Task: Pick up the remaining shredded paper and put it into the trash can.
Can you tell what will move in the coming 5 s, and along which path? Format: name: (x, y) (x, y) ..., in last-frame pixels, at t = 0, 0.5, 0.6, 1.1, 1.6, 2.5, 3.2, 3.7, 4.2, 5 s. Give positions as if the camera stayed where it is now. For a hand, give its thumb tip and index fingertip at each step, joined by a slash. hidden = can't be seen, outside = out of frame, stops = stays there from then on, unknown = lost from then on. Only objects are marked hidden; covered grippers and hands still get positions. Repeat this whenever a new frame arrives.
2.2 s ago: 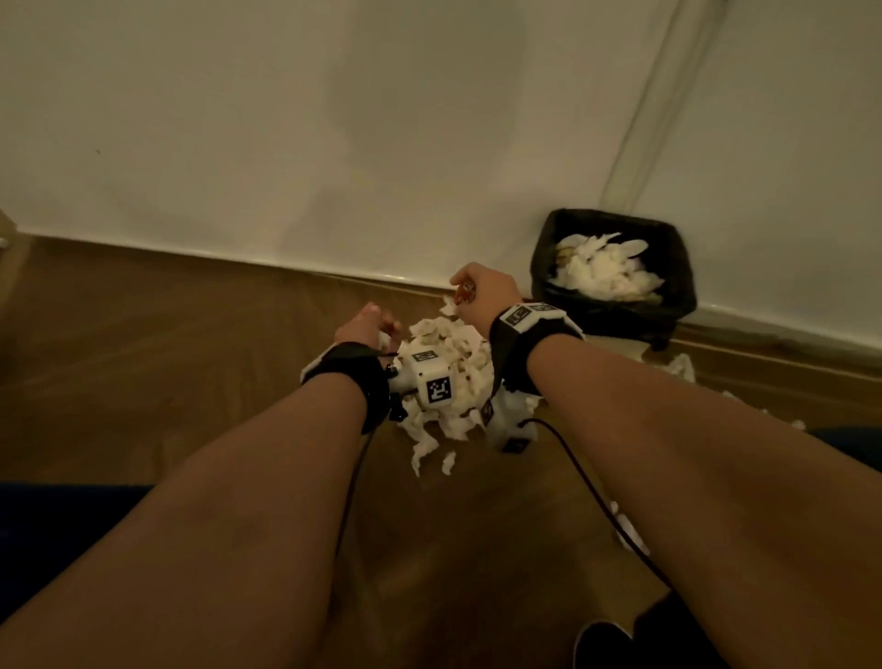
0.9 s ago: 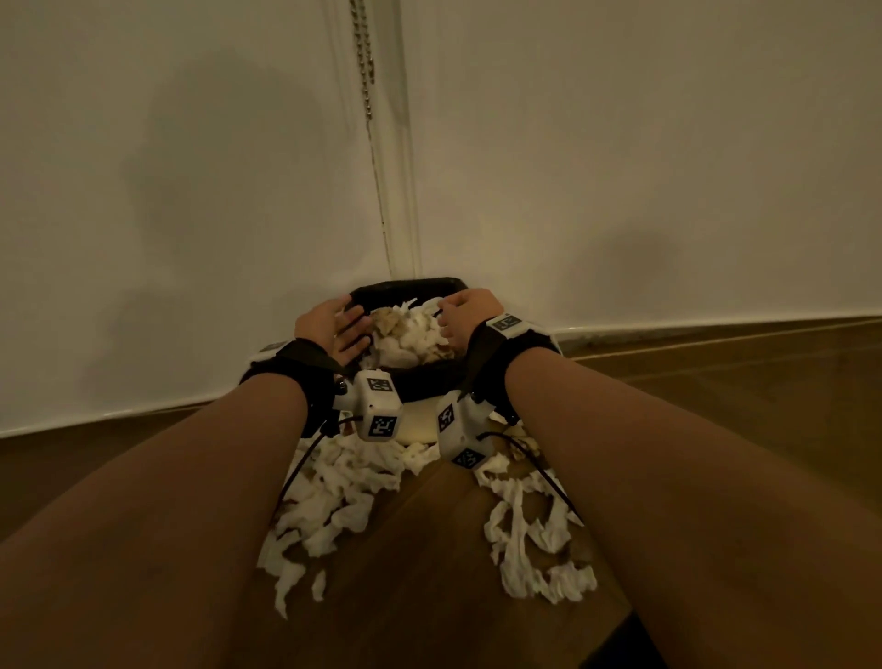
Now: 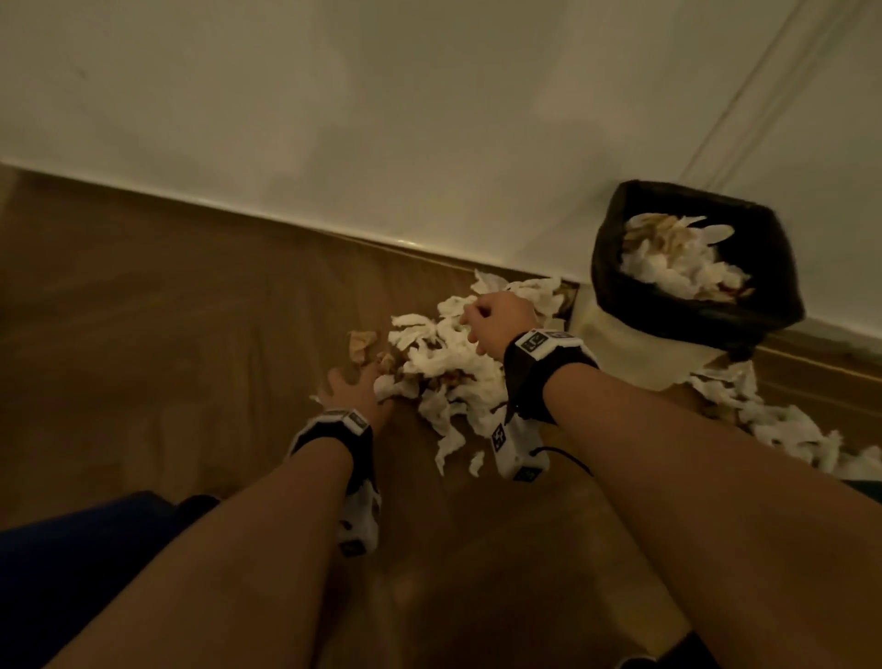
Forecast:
crumpled brown paper wad: (365, 348) (379, 357) (387, 359) (383, 363) (370, 377) (362, 408) hidden hidden (676, 243) (651, 254)
left hand: (394, 396)/(380, 368) (401, 388)/(382, 327) (395, 381)/(382, 337) (362, 378)/(376, 353) (366, 388)/(367, 374) (371, 420)/(379, 429) (419, 366)/(405, 368) unknown
right hand: (468, 302)/(468, 327) (421, 325)/(424, 343) (420, 326)/(424, 345) (429, 318)/(426, 340) (478, 377)/(478, 393) (464, 460)/(469, 454) (533, 382)/(530, 379) (805, 252)/(797, 253) (779, 258)/(761, 255) (758, 208)/(733, 202)

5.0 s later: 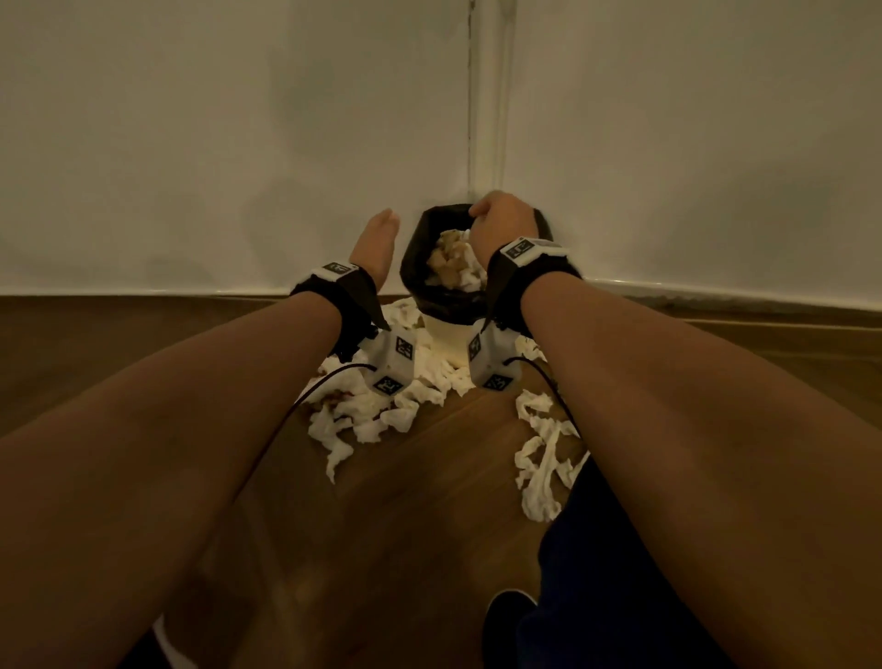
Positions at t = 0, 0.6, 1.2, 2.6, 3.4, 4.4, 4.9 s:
twisted white paper shreds: (336, 454) (339, 449) (320, 449) hidden (424, 252) (465, 261) hidden
clump of white shredded paper: hidden (402, 414) (402, 414) (340, 359) (498, 249) (495, 256) (466, 266)
left hand: (393, 215)/(386, 213) (334, 446)/(336, 428) (327, 473)/(311, 441) (268, 419)/(268, 407) (406, 236)/(422, 237) (466, 281)/(466, 287) (386, 282)/(402, 269)
right hand: (483, 216)/(475, 214) (366, 323)/(366, 331) (369, 400)/(372, 408) (315, 348)/(310, 348) (535, 233)/(525, 229) (480, 289)/(492, 287) (470, 226)/(470, 245)

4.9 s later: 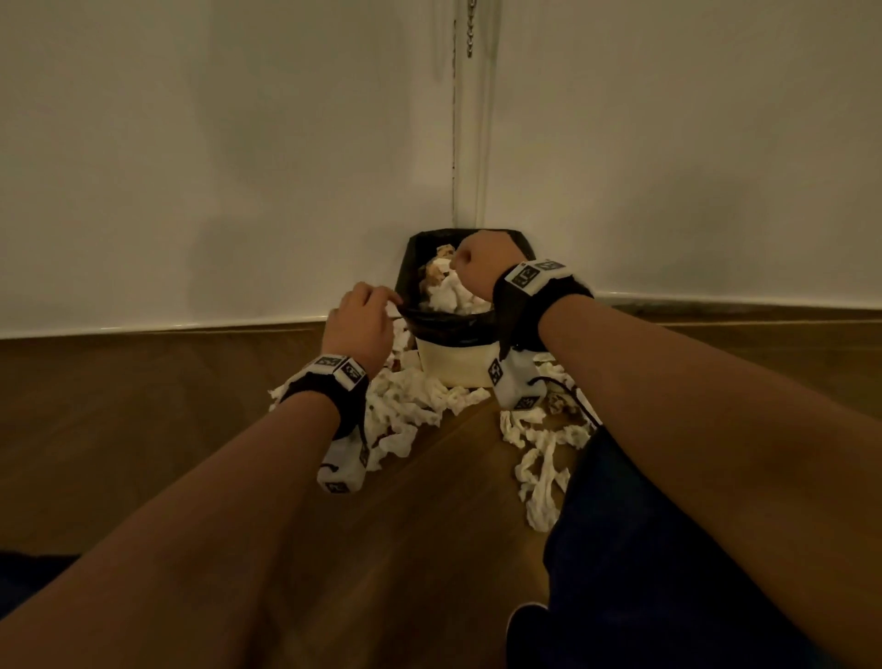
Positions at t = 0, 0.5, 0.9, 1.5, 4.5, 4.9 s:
large bunch of white shredded paper: hidden (384, 420) (384, 420) (362, 448) (466, 276) (470, 288)
left hand: (382, 313)/(396, 299) (370, 445)/(371, 427) (378, 475)/(381, 445) (315, 476)/(314, 457) (429, 268)/(420, 248) (454, 288)/(455, 274)
right hand: (462, 255)/(462, 273) (371, 339)/(376, 351) (402, 395)/(404, 406) (401, 422)/(403, 425) (510, 255)/(509, 250) (480, 277)/(497, 268)

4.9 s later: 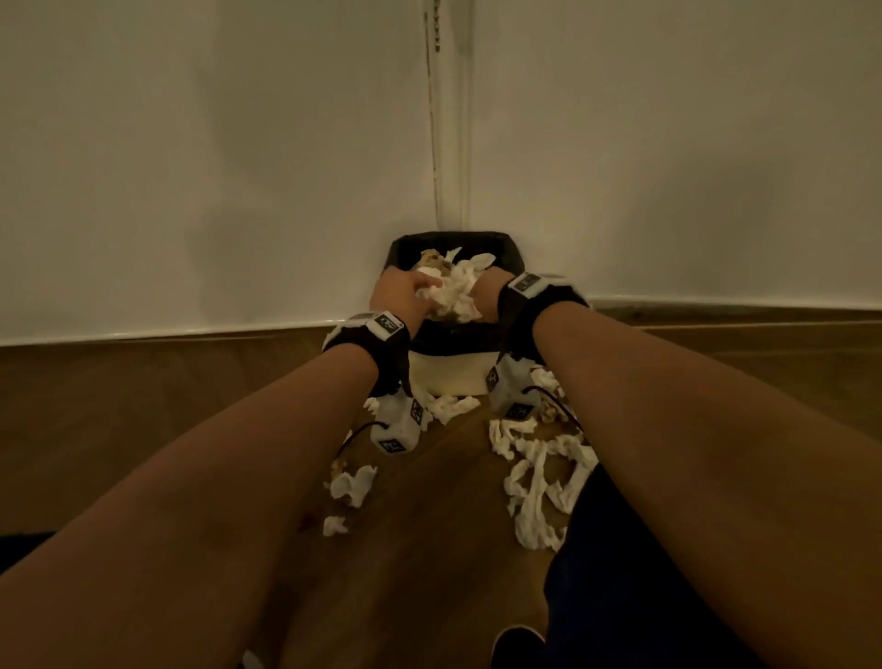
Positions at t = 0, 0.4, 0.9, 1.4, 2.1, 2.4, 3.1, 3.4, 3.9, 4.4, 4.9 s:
handful of white paper scraps: (353, 484) (353, 484) (353, 484) (353, 484) (362, 477) (360, 480) (288, 455) (223, 481) (229, 464) (235, 448) (355, 293)
left hand: (435, 295)/(436, 280) (439, 306)/(430, 309) (440, 309)/(436, 317) (362, 408)/(370, 380) (379, 518)/(373, 470) (366, 496)/(364, 472) (288, 453)/(291, 430) (230, 468)/(235, 453) (177, 497)/(197, 513) (249, 459)/(241, 443) (351, 288)/(361, 294)
right hand: (462, 282)/(483, 272) (472, 309)/(483, 302) (472, 303)/(492, 282) (365, 289)/(392, 318) (354, 422)/(375, 436) (364, 428)/(385, 441) (357, 460)/(364, 461) (313, 509)/(309, 485) (297, 514)/(302, 499) (338, 453)/(339, 438) (419, 269)/(412, 261)

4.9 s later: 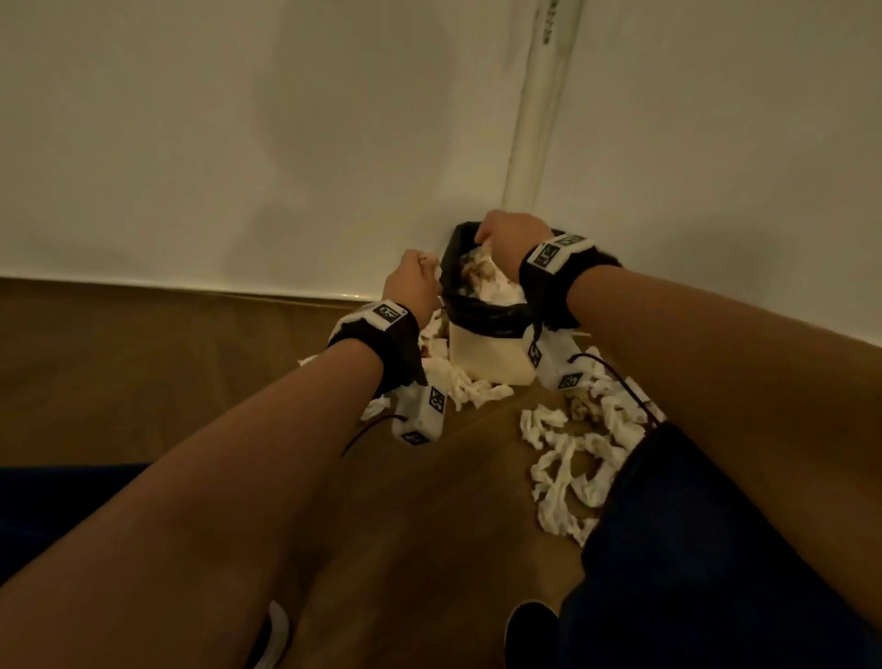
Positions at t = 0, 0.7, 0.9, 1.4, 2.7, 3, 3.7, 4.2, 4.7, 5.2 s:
handful of white paper scraps: (427, 265) (498, 268) (497, 268) hidden hidden hidden hidden hidden hidden hidden
long white paper strip: (321, 435) (321, 435) (321, 435) (321, 435) (277, 431) (268, 427) (280, 461) (313, 424) (344, 377) hidden
wad of brown and white paper scraps: (339, 421) (339, 421) (339, 421) (339, 421) (339, 422) (342, 421) (351, 419) (369, 429) (429, 375) (481, 312)
left hand: (428, 258)/(433, 266) (501, 263)/(465, 237) (448, 256)/(438, 230) (306, 390)/(313, 376) (296, 443)/(275, 430) (285, 431)/(265, 425) (293, 452)/(284, 456) (318, 420)/(324, 428) (347, 365)/(356, 380) (409, 286)/(417, 340)
right hand: (492, 249)/(483, 242) (538, 272)/(539, 241) (535, 252)/(533, 234) (416, 285)/(401, 283) (334, 404)/(329, 413) (330, 433)/(331, 411) (343, 437)/(359, 413) (357, 414)/(376, 413) (411, 360)/(427, 356) (456, 275)/(443, 295)

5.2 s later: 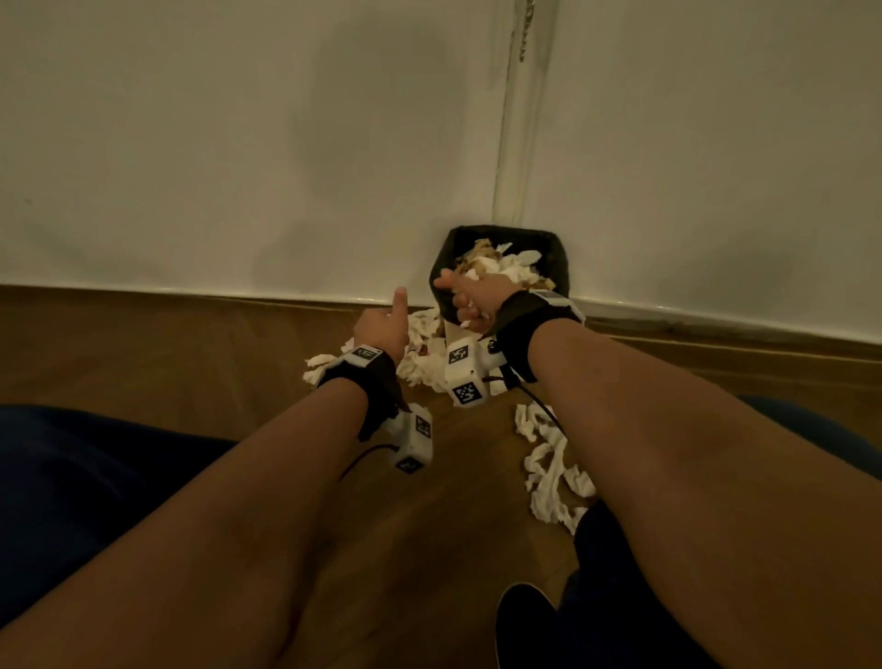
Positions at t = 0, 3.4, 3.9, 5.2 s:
wad of brown and white paper scraps: (469, 306) hidden (526, 293) (526, 293)
curled white paper strip: (320, 367) (320, 367) hidden (307, 404)
left hand: (402, 283)/(411, 334) (475, 278)/(474, 274) (337, 297)/(351, 297) (294, 398)/(291, 390)
right hand: (444, 272)/(434, 291) (486, 276)/(492, 270) (376, 274)/(381, 283) (374, 374)/(374, 372)

